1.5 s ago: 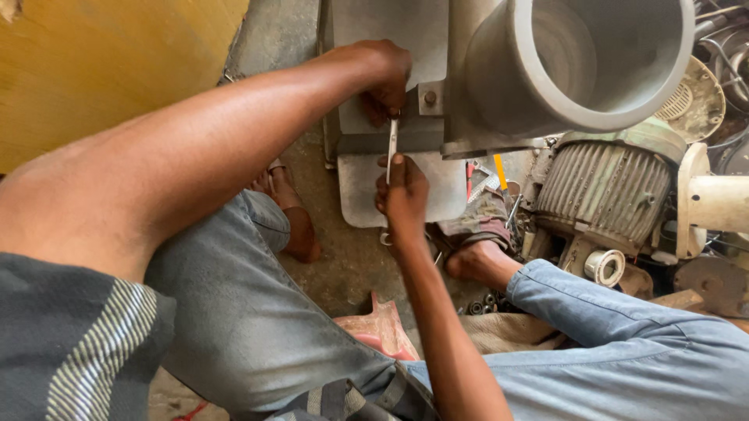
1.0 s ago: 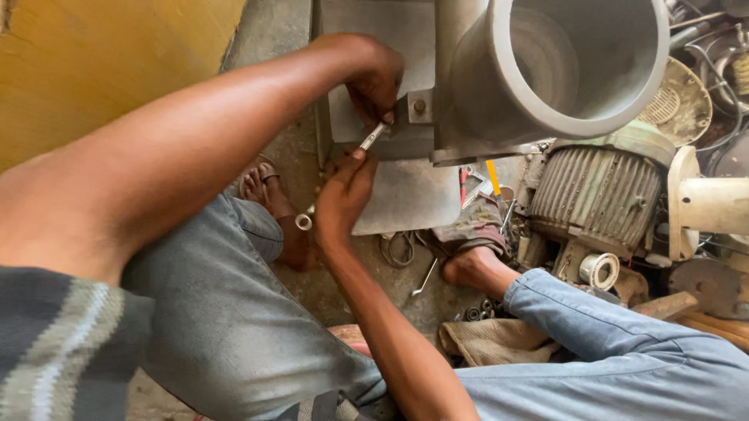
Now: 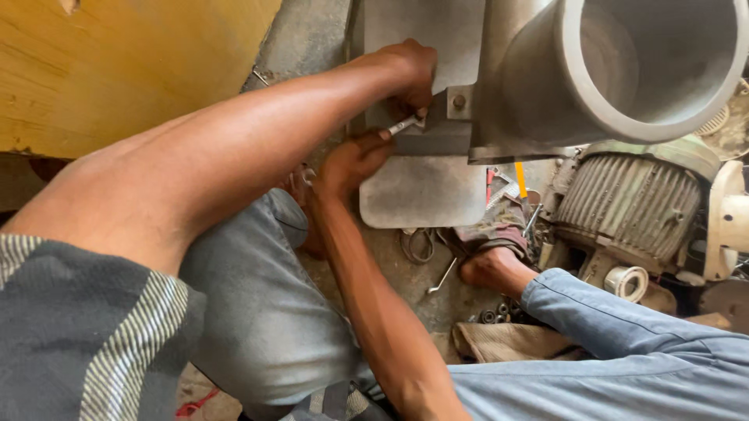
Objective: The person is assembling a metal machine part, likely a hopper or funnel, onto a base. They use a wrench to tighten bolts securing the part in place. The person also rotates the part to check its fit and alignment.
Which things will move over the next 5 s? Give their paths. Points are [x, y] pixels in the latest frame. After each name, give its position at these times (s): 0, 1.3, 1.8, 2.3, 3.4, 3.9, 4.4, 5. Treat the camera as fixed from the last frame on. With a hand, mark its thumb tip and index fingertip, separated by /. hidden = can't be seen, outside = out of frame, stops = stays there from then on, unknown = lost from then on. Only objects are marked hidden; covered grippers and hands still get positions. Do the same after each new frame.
long ring spanner: [363, 146] [455, 173] [359, 149] [412, 188] [407, 182] [439, 183] [360, 150] [436, 183]
left hand: [422, 122]/[418, 97] [423, 115]/[415, 110] [418, 123]/[412, 103] [411, 129]/[401, 114] [420, 121]/[407, 111] [426, 122]/[412, 112] [420, 117]/[409, 108] [420, 121]/[411, 101]
right hand: [390, 145]/[367, 147] [457, 149]/[441, 166] [382, 123]/[367, 123] [421, 167]/[401, 178] [420, 160]/[397, 169] [440, 154]/[421, 171] [387, 131]/[370, 130] [438, 152]/[423, 170]

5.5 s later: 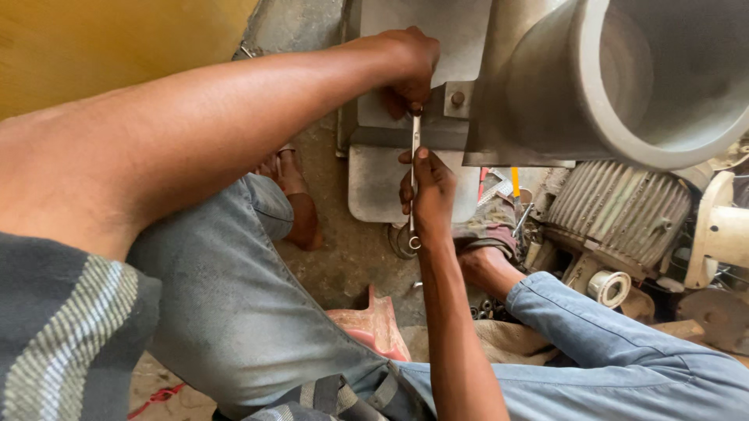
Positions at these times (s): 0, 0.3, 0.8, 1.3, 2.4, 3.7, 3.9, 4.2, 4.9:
long ring spanner: [414, 178] [364, 159] [408, 182] [429, 180] [429, 181] [406, 176] [403, 175] [395, 177] [381, 169]
left hand: [414, 113]/[408, 100] [411, 111]/[402, 96] [409, 116]/[406, 100] [408, 115]/[397, 102] [411, 115]/[399, 109] [407, 109]/[416, 86] stops
right hand: [424, 153]/[403, 165] [394, 135]/[366, 145] [420, 154]/[398, 168] [436, 147]/[417, 164] [430, 156]/[416, 176] [418, 142]/[398, 160] [420, 144]/[397, 160] [413, 147]/[389, 162] [407, 142]/[379, 149]

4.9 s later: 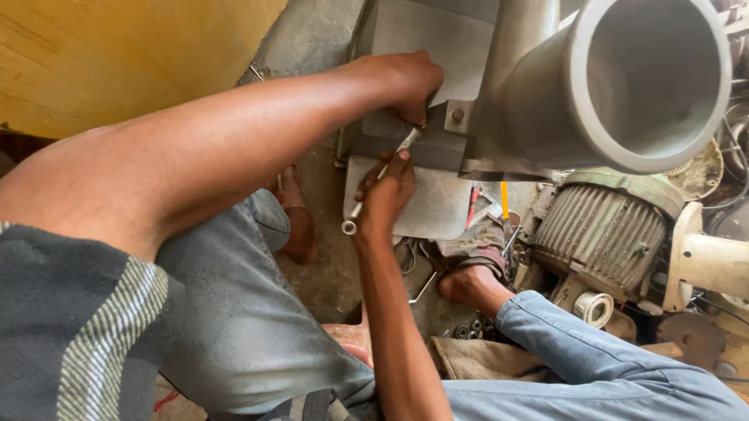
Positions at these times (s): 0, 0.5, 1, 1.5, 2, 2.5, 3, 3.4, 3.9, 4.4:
long ring spanner: [382, 175] [416, 185] [391, 172] [383, 172] [388, 180] [411, 182] [399, 175] [413, 186] [381, 168] [407, 180]
left hand: [408, 120]/[413, 102] [407, 126]/[412, 109] [407, 116]/[413, 84] [418, 124]/[414, 103] [413, 127]/[406, 114] [412, 124]/[398, 116] [407, 119]/[403, 115] [415, 123]/[398, 127] stops
right hand: [407, 151]/[380, 157] [424, 155]/[407, 173] [407, 144]/[384, 160] [409, 146]/[385, 158] [409, 155]/[384, 170] [421, 149]/[403, 171] [416, 146]/[396, 164] [426, 156]/[407, 174] [404, 144]/[380, 158] [415, 147]/[397, 170]

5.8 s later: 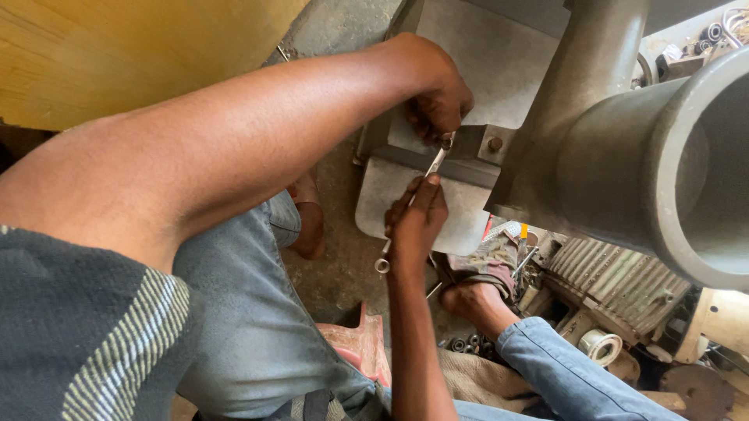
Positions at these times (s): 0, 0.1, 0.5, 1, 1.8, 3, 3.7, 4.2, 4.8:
long ring spanner: [413, 200] [406, 197] [413, 197] [430, 207] [380, 152] [395, 263] stops
left hand: [446, 146]/[427, 146] [445, 145]/[427, 145] [446, 140]/[429, 143] [443, 142]/[428, 143] [453, 145]/[434, 140] [453, 136]/[453, 110] [435, 153]/[423, 123] [428, 149]/[411, 121] [419, 148]/[412, 128]
right hand: [436, 176]/[409, 190] [432, 174]/[403, 188] [438, 173]/[410, 189] [446, 176]/[420, 193] [422, 134]/[389, 139] [500, 242]/[500, 238] [490, 230]/[491, 210] [496, 225]/[502, 212] [525, 207]/[536, 198]

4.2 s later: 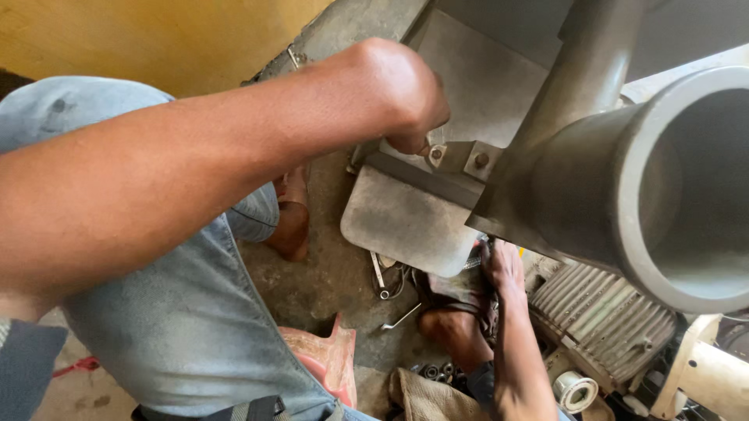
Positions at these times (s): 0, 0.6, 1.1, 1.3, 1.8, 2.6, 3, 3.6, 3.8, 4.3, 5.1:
open-ended wrench: hidden hidden [449, 255] [428, 245] [432, 198] [406, 182] [405, 176] [410, 180] [413, 179] [414, 178] [417, 166]
hex bolt: [437, 153] [437, 153] [437, 153] [437, 153] [437, 153] [440, 154] [436, 153] [445, 167] [446, 170] [445, 168] [452, 167]
left hand: [416, 151]/[403, 124] [408, 151]/[404, 132] [428, 142]/[421, 118] [426, 144]/[400, 128] [422, 157]/[418, 148] [422, 159]/[425, 146] [420, 154]/[425, 140] [384, 213]/[397, 122] [399, 208]/[388, 109] [394, 203]/[387, 117] [384, 168]/[387, 163]
right hand: [485, 246]/[492, 233] [515, 230]/[527, 221] [449, 282]/[445, 275] [433, 282]/[431, 268] [432, 236]/[431, 223] [397, 198]/[384, 196] [398, 183]/[385, 179] [403, 177]/[390, 190] [405, 175]/[394, 192] [406, 171]/[397, 193] [412, 165]/[396, 181]

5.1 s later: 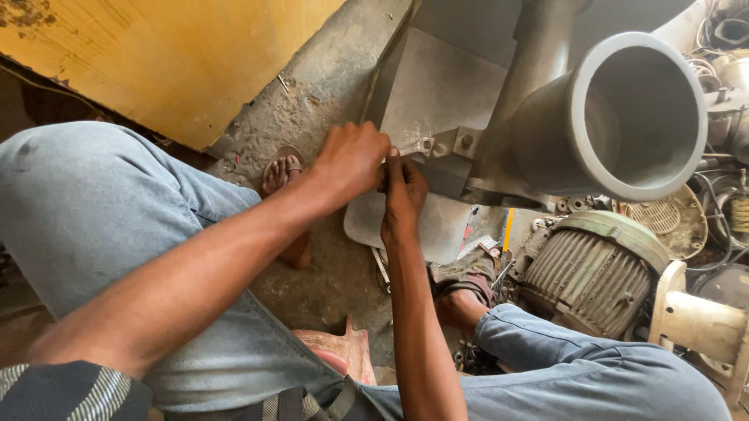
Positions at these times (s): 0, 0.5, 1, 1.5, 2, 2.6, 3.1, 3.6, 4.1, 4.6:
open-ended wrench: [399, 153] [400, 147] [400, 144] [396, 149] [400, 144] [398, 143] [398, 142] [384, 147] stops
left hand: [371, 159]/[373, 155] [389, 168]/[387, 174] [377, 158]/[367, 156] [369, 166]/[352, 168] [379, 142]/[357, 146] [375, 139]/[355, 144] [381, 131]/[369, 115] [364, 131]/[357, 135] [372, 126]/[370, 122] [341, 98]/[343, 87]
right hand: [395, 152]/[383, 168] [399, 163]/[384, 151] [400, 145]/[393, 144] [388, 144]/[375, 156] [399, 141]/[383, 151] [395, 141]/[379, 146] [397, 149]/[382, 150] [492, 226]/[485, 239] [381, 148]/[377, 131] [373, 170]/[372, 148]

